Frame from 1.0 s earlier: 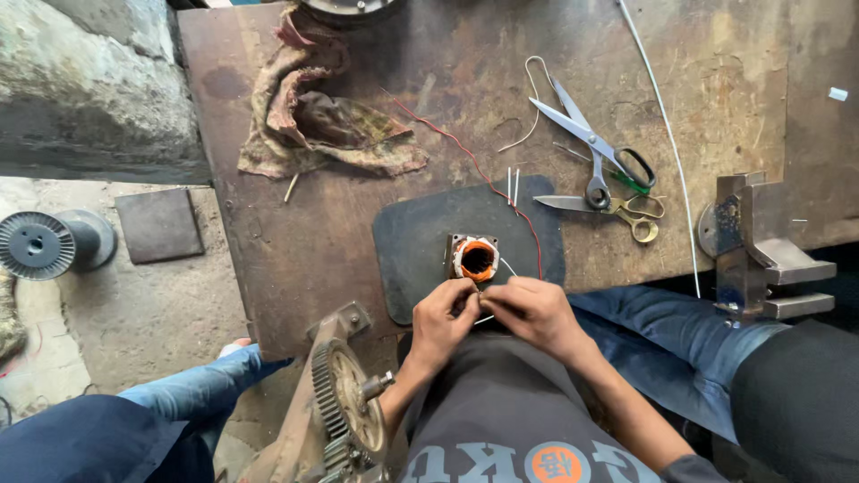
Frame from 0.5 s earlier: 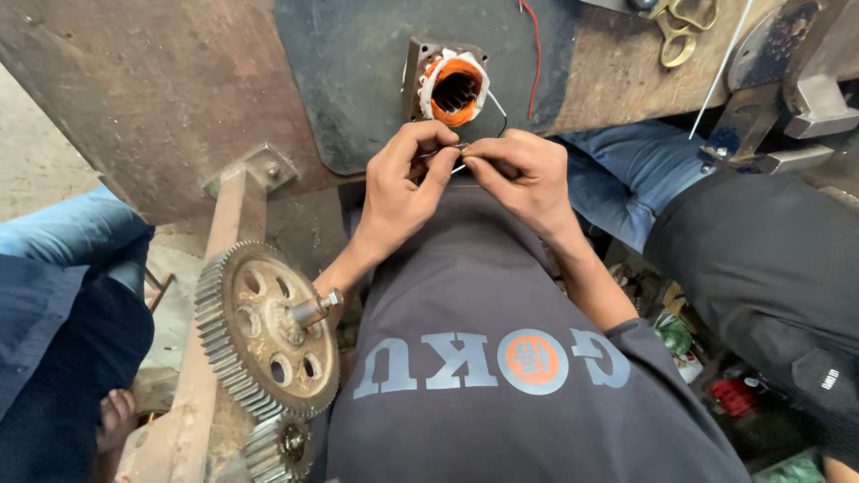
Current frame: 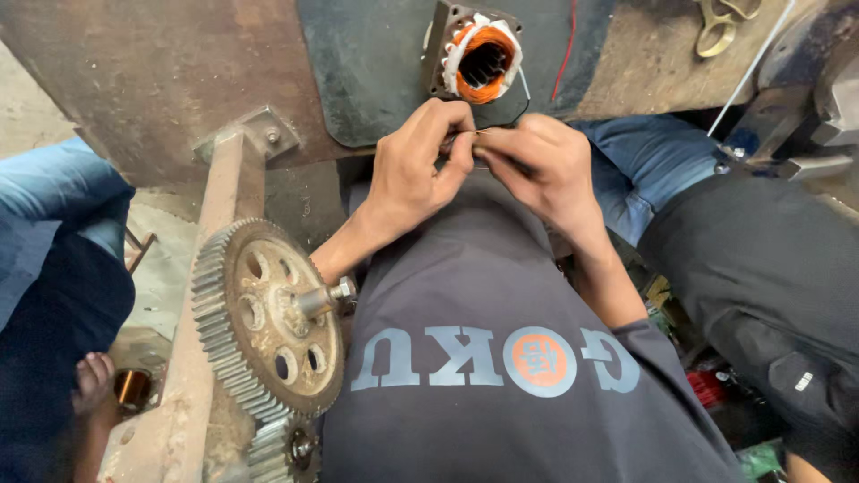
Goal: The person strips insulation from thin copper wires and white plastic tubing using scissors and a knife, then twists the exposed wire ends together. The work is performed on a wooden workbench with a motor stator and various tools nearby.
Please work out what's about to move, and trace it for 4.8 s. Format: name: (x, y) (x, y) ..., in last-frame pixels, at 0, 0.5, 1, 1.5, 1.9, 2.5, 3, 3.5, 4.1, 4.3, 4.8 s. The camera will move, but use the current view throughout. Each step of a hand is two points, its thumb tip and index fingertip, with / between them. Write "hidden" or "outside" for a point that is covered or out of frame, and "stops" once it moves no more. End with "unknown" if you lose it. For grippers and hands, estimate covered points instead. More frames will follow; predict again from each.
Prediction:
thin copper lead wires with white sleeving: (476, 133) (480, 126) (488, 135) (488, 123) (497, 132) (491, 130) (478, 128) (480, 117) (478, 125) stops
left hand: (468, 132)/(466, 117) (470, 139)/(468, 122) (478, 137)/(474, 119) (480, 131)/(479, 114) (486, 135)/(485, 112) (478, 136)/(476, 122) (472, 130)/(469, 114) (471, 130)/(465, 109) (467, 127)/(462, 103) (470, 127)/(462, 105) (469, 127)/(462, 112)
right hand: (476, 139)/(473, 114) (479, 126)/(482, 115) (503, 125)/(508, 114) (496, 112)/(501, 98) (500, 159)/(503, 146) (500, 139)/(505, 128) (479, 134)/(481, 115) (480, 123)/(484, 109) (490, 144)/(492, 131) (493, 152)/(497, 137) (478, 133)/(479, 117)

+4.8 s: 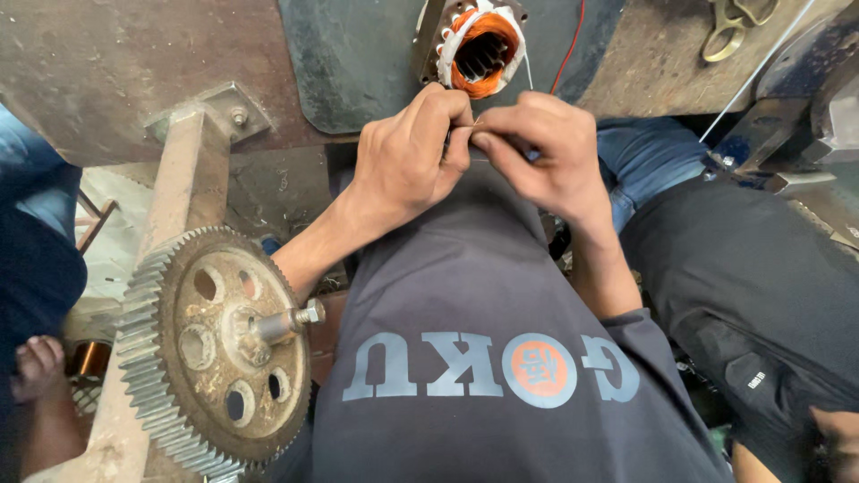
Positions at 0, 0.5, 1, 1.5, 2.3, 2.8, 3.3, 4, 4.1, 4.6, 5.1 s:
thin copper lead wires with white sleeving: (475, 126) (475, 124) (469, 127) (488, 132) (514, 131) (512, 128) (511, 119) (486, 129) (484, 132) (504, 127) (554, 141)
black-handled scissors: hidden hidden hidden hidden hidden hidden (754, 46) (521, 161) (519, 160) (661, 110) (803, 22)
left hand: (467, 124)/(461, 111) (463, 125)/(458, 111) (463, 120)/(458, 107) (482, 129)/(473, 117) (500, 132)/(504, 119) (509, 138)/(513, 104) (497, 124)/(495, 107) (478, 139)/(476, 117) (477, 143)/(474, 120) (492, 131)/(494, 116) (535, 150)/(541, 125)
right hand: (476, 133)/(481, 118) (471, 117)/(478, 106) (476, 134)/(477, 116) (500, 132)/(496, 133) (574, 119)/(579, 107) unknown

